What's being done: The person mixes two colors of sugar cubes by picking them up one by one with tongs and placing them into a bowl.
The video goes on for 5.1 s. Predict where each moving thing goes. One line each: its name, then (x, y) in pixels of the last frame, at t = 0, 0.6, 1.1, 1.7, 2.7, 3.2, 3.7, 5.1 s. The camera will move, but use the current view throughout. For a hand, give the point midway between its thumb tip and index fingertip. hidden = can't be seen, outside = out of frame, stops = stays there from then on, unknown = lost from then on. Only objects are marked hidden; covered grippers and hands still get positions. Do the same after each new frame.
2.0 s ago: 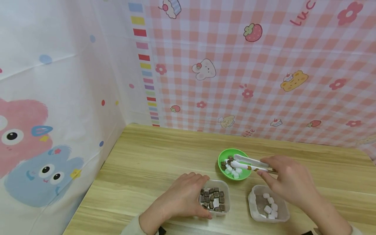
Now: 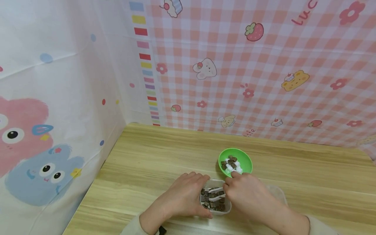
white and metal tongs: (222, 193) (222, 192) (237, 177) (253, 161) (243, 171) (232, 187) (226, 192) (221, 195)
brown sugar cube: (209, 195) (209, 195) (218, 177) (232, 158) (231, 174) stops
right hand: (231, 187) (231, 187) (238, 174) (256, 160) (246, 169) (235, 184) (230, 191) (231, 193)

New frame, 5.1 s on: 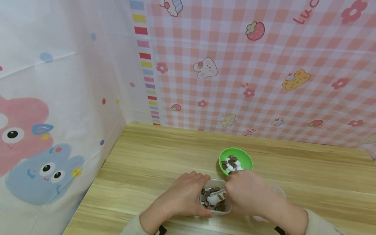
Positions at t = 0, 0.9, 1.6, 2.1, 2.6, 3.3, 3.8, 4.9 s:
white and metal tongs: (222, 195) (252, 158) (255, 161) (241, 176) (229, 189) (219, 192) (221, 191) (228, 182)
brown sugar cube: (209, 198) (232, 156) (234, 170) stops
right hand: (232, 193) (255, 158) (256, 160) (245, 173) (233, 185) (228, 183) (230, 183) (232, 180)

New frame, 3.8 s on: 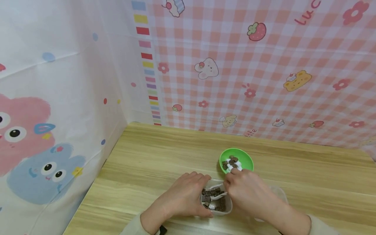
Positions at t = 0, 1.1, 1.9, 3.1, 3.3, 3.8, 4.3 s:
white and metal tongs: (222, 191) (228, 183) (257, 160) (242, 179) (236, 184) (227, 189) (222, 193)
brown sugar cube: (212, 192) (213, 185) (237, 154) (242, 163) stops
right hand: (230, 183) (233, 180) (260, 161) (244, 176) (238, 179) (234, 187) (231, 187)

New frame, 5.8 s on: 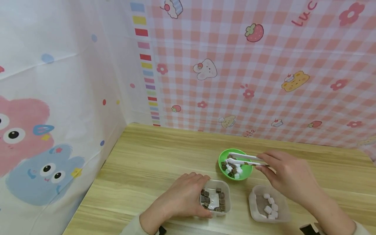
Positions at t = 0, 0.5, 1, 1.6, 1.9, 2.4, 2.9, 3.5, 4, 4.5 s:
white and metal tongs: (247, 160) (257, 162) (257, 163) (244, 172) (238, 179) (226, 187) (220, 193) (222, 193) (218, 197) (225, 190)
brown sugar cube: (229, 157) (237, 157) (233, 161) stops
right hand: (252, 160) (258, 161) (258, 163) (247, 171) (241, 176) (230, 187) (227, 190) (231, 188) (230, 192) (231, 187)

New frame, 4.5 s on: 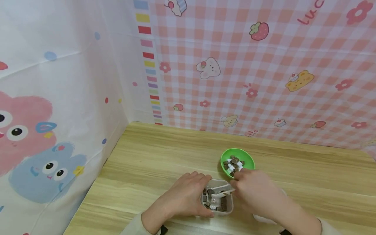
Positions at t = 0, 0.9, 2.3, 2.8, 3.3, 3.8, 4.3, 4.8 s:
white and metal tongs: (227, 189) (258, 162) (235, 181) (226, 190) (222, 191) (222, 194) (230, 187) (249, 167)
brown sugar cube: (213, 193) (238, 158) (235, 166) (235, 166) (235, 166) (235, 166) (235, 166) hidden
brown sugar cube: (210, 191) (210, 191) (210, 191) (210, 191) (210, 191) (210, 195) (213, 187) (229, 163)
right hand: (234, 187) (259, 161) (239, 177) (231, 188) (230, 187) (231, 188) (236, 185) (256, 169)

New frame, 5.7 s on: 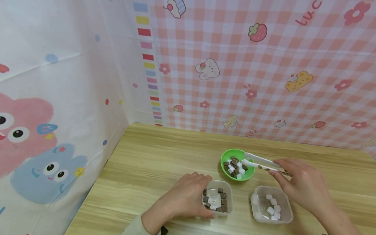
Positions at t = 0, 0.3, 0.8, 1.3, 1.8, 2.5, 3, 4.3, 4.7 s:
white and metal tongs: (264, 164) (258, 167) (242, 177) (227, 191) (221, 195) (213, 196) (213, 195) (262, 162) (263, 162)
brown sugar cube: (208, 205) (208, 205) (208, 205) (208, 205) (208, 205) (208, 203) (207, 203) (240, 159) (236, 162)
right hand: (267, 164) (261, 167) (245, 174) (232, 185) (228, 186) (217, 187) (220, 185) (264, 160) (266, 162)

